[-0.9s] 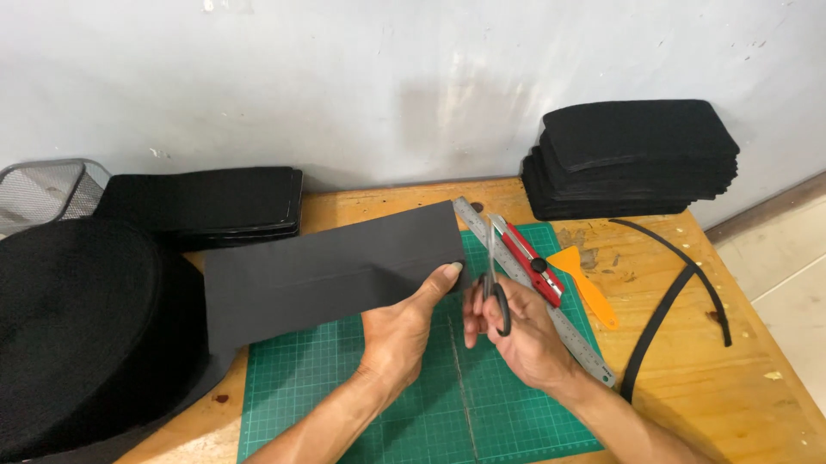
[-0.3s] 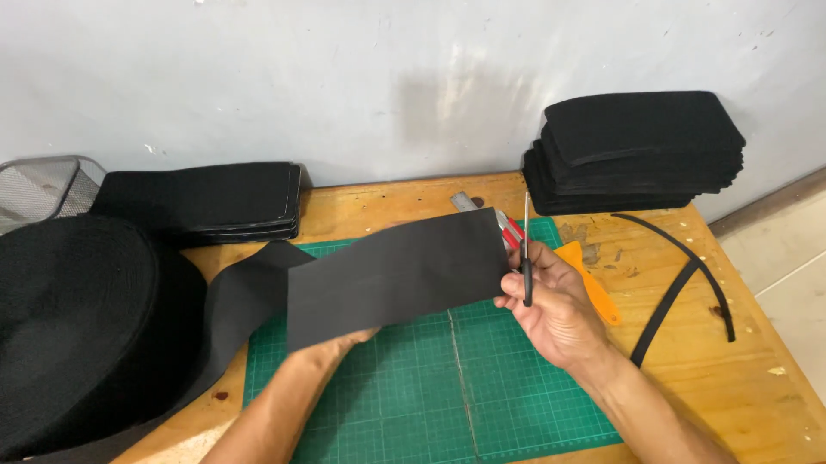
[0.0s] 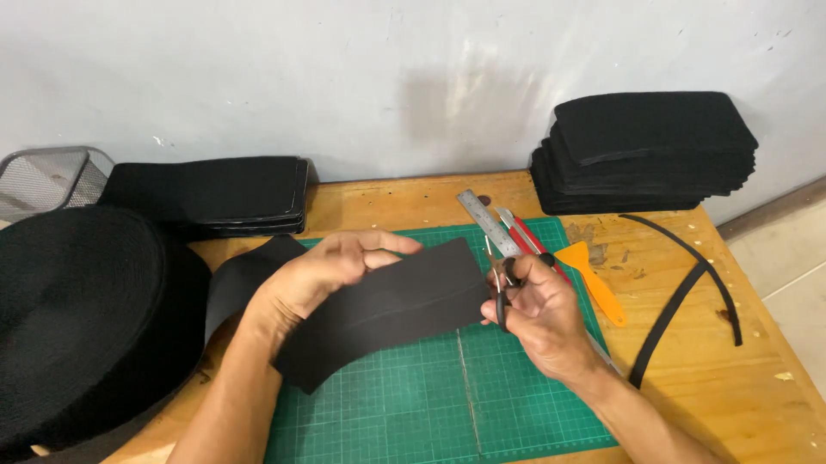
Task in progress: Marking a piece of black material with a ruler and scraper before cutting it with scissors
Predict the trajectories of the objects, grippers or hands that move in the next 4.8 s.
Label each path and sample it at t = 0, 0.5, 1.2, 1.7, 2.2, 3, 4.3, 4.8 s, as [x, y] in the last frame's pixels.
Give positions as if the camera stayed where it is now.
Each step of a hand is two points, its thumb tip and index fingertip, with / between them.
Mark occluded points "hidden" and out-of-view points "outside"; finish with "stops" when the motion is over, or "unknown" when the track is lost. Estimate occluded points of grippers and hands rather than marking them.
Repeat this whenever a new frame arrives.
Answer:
black rectangular fabric piece: [381, 309] [387, 318] [379, 305] [386, 315] [386, 314] [387, 318] [389, 325] [391, 329]
black-handled scissors: [498, 284] [486, 291] [472, 311] stops
left hand: [351, 239]/[425, 256] [433, 273]/[433, 274] [428, 258]/[422, 257] [432, 259]/[423, 262] [432, 260]/[423, 263] [432, 254]/[423, 265] [439, 264]/[431, 274] [440, 264]/[436, 277]
right hand: [482, 309]/[500, 287] [470, 323]/[479, 307] [470, 326]/[471, 343] [470, 330]/[470, 344] [469, 324]/[485, 346] [471, 326]/[474, 339] [470, 316]/[481, 345] [481, 320]/[485, 346]

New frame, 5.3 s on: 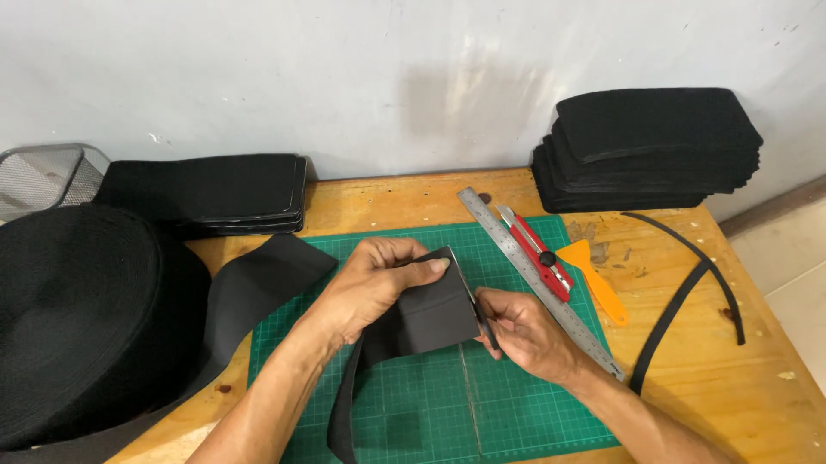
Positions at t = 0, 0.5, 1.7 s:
black-handled scissors: [476, 304] [488, 287] [491, 269]
left hand: [444, 264]/[433, 281] [434, 274]/[436, 282] [419, 275]/[400, 253]
right hand: [480, 318]/[487, 346] [478, 305]/[492, 315] [491, 295]/[519, 269]

